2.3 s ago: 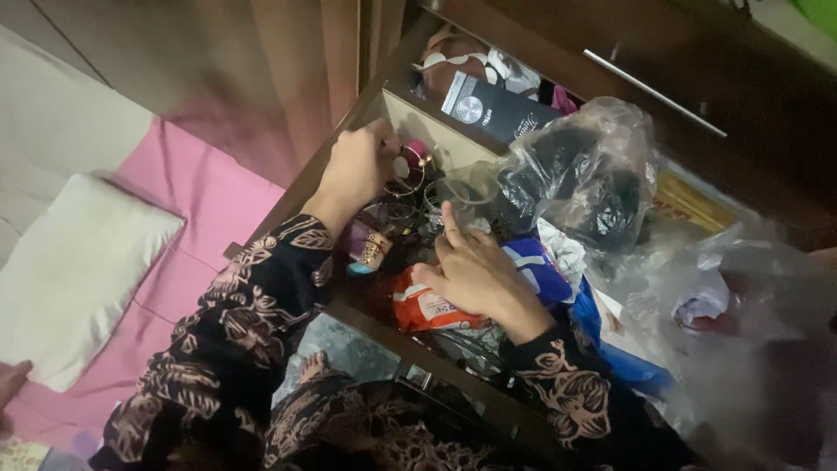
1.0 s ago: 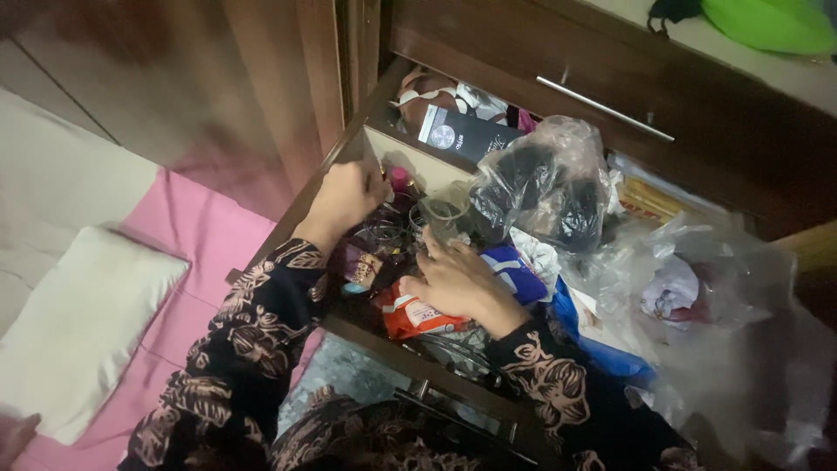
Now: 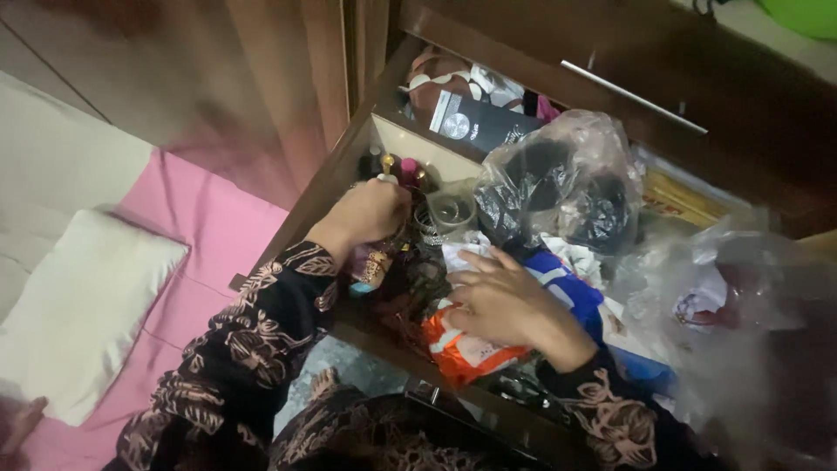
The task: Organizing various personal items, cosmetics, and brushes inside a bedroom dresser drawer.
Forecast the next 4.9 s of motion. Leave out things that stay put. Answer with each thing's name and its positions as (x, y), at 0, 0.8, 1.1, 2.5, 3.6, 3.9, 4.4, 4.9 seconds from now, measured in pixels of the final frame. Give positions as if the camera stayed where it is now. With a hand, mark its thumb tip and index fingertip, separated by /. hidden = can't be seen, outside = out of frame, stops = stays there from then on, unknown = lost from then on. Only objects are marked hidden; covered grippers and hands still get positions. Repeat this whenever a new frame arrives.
small sparkly hair clip: hidden hidden hidden hidden (413, 214) (415, 197) (414, 198) (403, 202)
left hand: (399, 214)/(406, 213) (399, 273)/(403, 262) (373, 241)/(374, 239) (378, 210)/(371, 206) (406, 204)/(408, 207) (395, 170)/(402, 187) (401, 181)/(409, 186) (407, 192)/(418, 176)
right hand: (449, 319)/(478, 319) (450, 314)/(449, 294) (448, 312)/(449, 294) (452, 315)/(456, 301) (451, 323)/(463, 315) stops

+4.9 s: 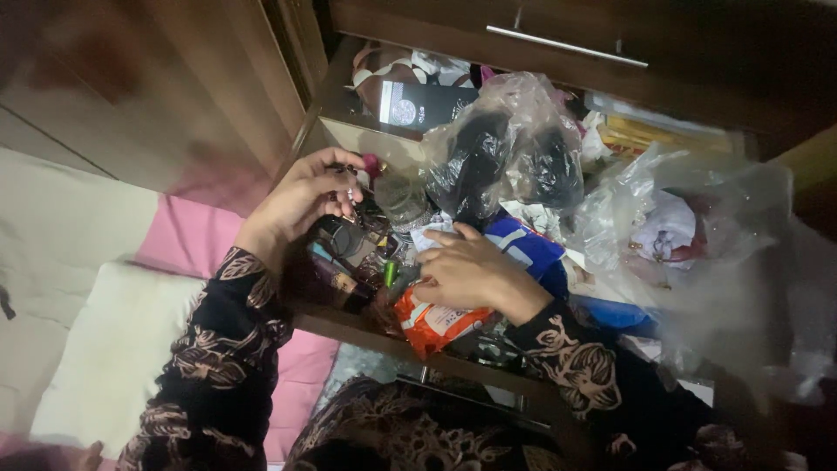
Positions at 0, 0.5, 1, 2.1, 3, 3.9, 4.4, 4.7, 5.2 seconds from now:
orange and blue wipes pack: (452, 317) (452, 312) (449, 314) (448, 313) (444, 295) stops
small clear jewelry packet: hidden hidden hidden (352, 191) (401, 224) (402, 219) (404, 229) (405, 235) (405, 237)
left hand: (351, 182)/(361, 165) (344, 244)/(351, 239) (362, 246)/(361, 242) (342, 171)/(355, 191) (367, 187)/(377, 199) (368, 191)/(377, 195) (375, 190)/(387, 189) (383, 195)/(397, 190) (392, 205)/(406, 201)
right hand: (419, 293)/(432, 288) (417, 294)/(433, 290) (417, 295)/(430, 288) (416, 293)/(429, 282) (429, 221)/(419, 218) (432, 219)/(420, 205) (428, 236)/(415, 216) (420, 240)/(405, 220) (414, 245)/(401, 235)

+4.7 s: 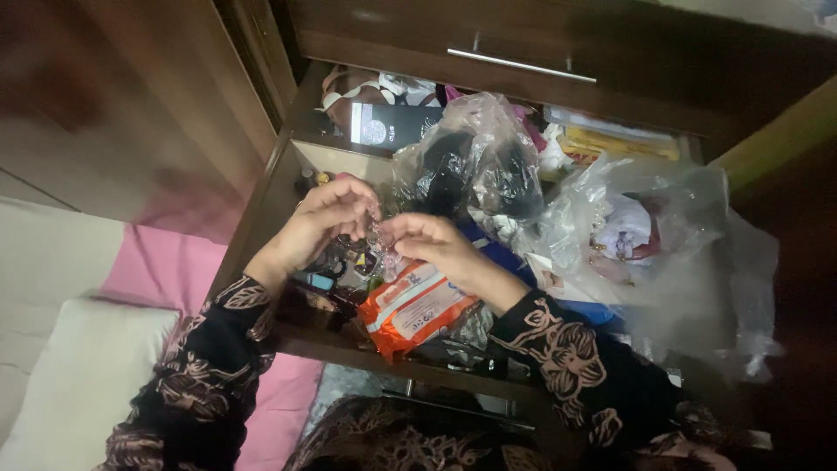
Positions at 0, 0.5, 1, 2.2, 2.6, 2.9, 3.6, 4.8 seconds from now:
orange and blue wipes pack: (424, 302) (424, 302) (424, 302) (424, 302) (424, 302) (424, 302) (417, 301) (455, 301)
small clear jewelry packet: (382, 245) (382, 247) (379, 247) (404, 229) (408, 225) (398, 227) (341, 228) hidden
left hand: (358, 207)/(371, 202) (368, 217)/(381, 212) (371, 223)/(384, 220) (367, 204)/(404, 218) (364, 201)/(407, 216) (373, 215)/(399, 214) (345, 213)/(355, 212) (347, 276)/(364, 265)
right hand: (397, 249)/(381, 230) (391, 254)/(379, 245) (388, 261)/(382, 260) (424, 202)/(418, 202) (421, 205)/(418, 201) (411, 213)/(407, 207) (370, 292)/(374, 252) (411, 331)/(413, 307)

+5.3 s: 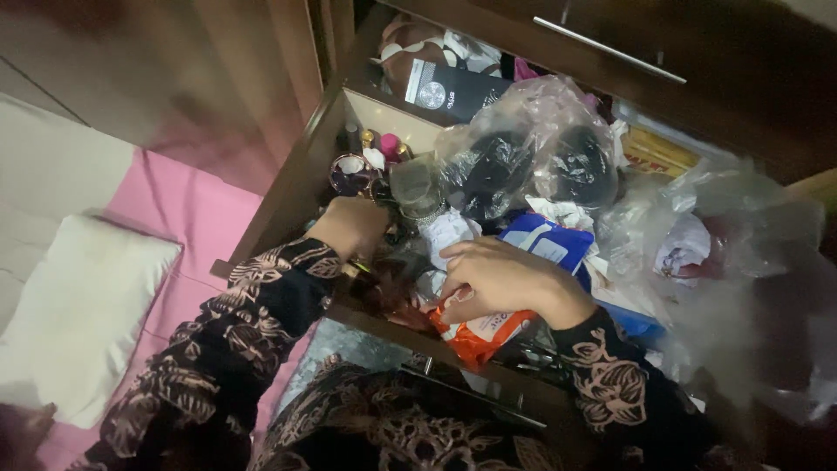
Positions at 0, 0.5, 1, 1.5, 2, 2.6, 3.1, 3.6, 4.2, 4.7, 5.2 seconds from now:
orange and blue wipes pack: (500, 298) (486, 295) (486, 294) (494, 297) (491, 300) (486, 301) (486, 301) (486, 301) (399, 162) (432, 290) (432, 290)
makeup brush with teal handle: hidden hidden hidden hidden (398, 205) (482, 189) (497, 194) (522, 188) (596, 193) (594, 200) (581, 205)
crumpled silver wrapper: (560, 216) (560, 216) (560, 216) (560, 216) (560, 216) (560, 216) (560, 216) (560, 216) (560, 216) (521, 264) (386, 207)
white paper slip: hidden hidden hidden hidden hidden hidden hidden hidden (545, 311) (545, 311) (457, 230)
left hand: (365, 249)/(365, 240) (377, 233)/(377, 228) (400, 259)/(396, 255) (395, 253)/(398, 244) (369, 152)/(375, 173) (395, 181)/(386, 181) (433, 225)/(457, 196) (454, 227)/(444, 176) (338, 193)/(347, 154) (470, 315)/(501, 253) (420, 221)/(384, 221)
right hand: (447, 324)/(450, 299) (478, 353)/(432, 296) (467, 343)/(437, 292) (471, 349)/(438, 301) (467, 348)/(438, 296) (497, 194)/(489, 177) (504, 190)/(501, 188) (501, 189)/(518, 192) (587, 190)/(607, 189) (584, 200)/(601, 196) (573, 201)/(593, 204)

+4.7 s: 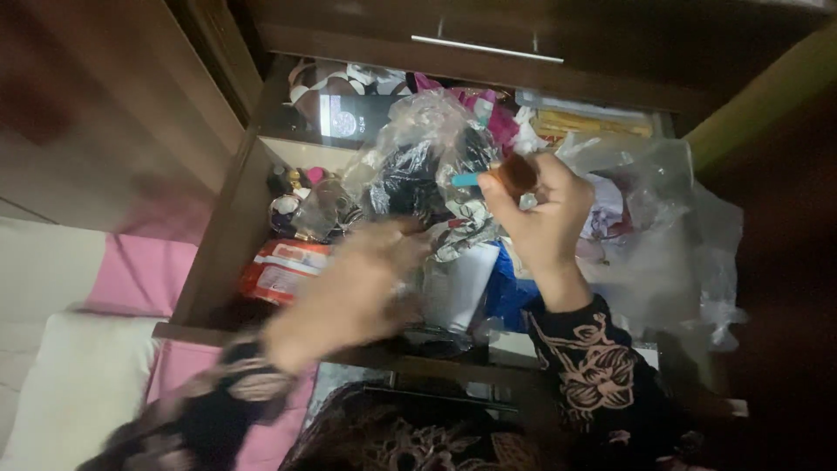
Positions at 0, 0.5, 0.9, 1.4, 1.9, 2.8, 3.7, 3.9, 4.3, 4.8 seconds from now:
clear plastic bag of black items: (421, 157) (421, 157) (421, 157) (425, 152) (323, 218) (248, 187) stops
crumpled silver wrapper: (438, 249) (319, 227) (272, 225) (282, 243) hidden hidden hidden hidden hidden hidden
white paper slip: (460, 288) (395, 235) (346, 239) (332, 235) hidden hidden hidden hidden hidden hidden
pale yellow bottle: hidden (357, 262) (315, 284) (263, 289) (206, 295) stops
round glittery gold clutch: hidden (441, 273) (441, 273) (441, 273) (441, 273) (373, 238) (351, 207) (333, 201) stops
left hand: (414, 309)/(428, 245) (363, 235)/(331, 243) (320, 251)/(283, 257) (451, 222)/(481, 152) (259, 254)/(267, 231) (367, 265)/(371, 218) (342, 262)/(365, 202) (379, 263)/(368, 256) (382, 304)/(369, 289) (394, 325)/(373, 289)
right hand: (485, 180)/(499, 173) (477, 183)/(495, 182) (478, 180)/(500, 181) (489, 172)/(519, 179) (486, 180)/(490, 164) (474, 194)/(492, 188) (477, 181)/(489, 176) (479, 179)/(488, 174) (473, 185)/(485, 183) (472, 176)/(476, 164)

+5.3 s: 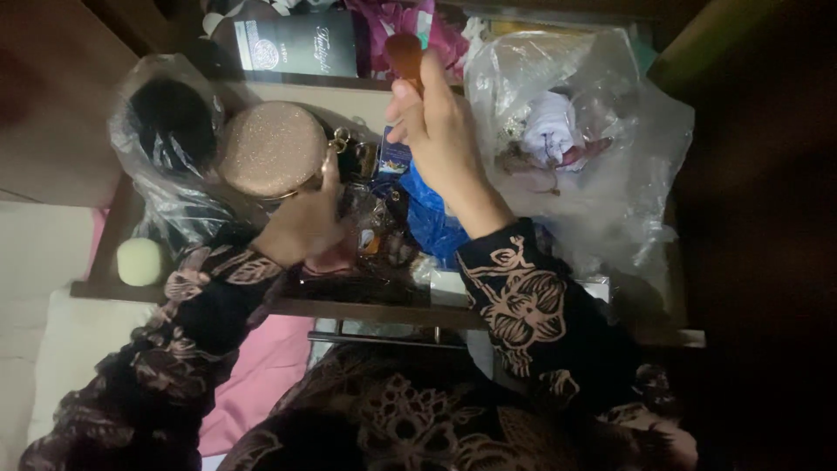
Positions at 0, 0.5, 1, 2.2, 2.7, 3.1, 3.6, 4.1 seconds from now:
makeup brush with teal handle: (412, 79) (412, 79) (405, 175) (510, 206) (480, 198) (497, 196) stops
dark sunglasses: hidden hidden hidden (470, 149) (480, 145) (492, 141) (492, 146) (487, 146)
dark green cloth: hidden hidden hidden (406, 123) (414, 133) (411, 143) stops
small purple box: (394, 153) (394, 153) (394, 153) (394, 153) (394, 153) (382, 140) (366, 121) (355, 99)
left hand: (344, 226)/(320, 151) (355, 222)/(359, 169) (340, 216)/(347, 166) (448, 182)/(451, 131) (419, 155)/(435, 138) (369, 157)/(382, 123) (328, 141)/(331, 121) (328, 119)/(330, 77)
right hand: (399, 83)/(402, 73) (396, 84)/(406, 67) (379, 193)/(399, 183) (486, 196)/(487, 179) (474, 198)/(501, 170) (485, 196)/(510, 180) stops

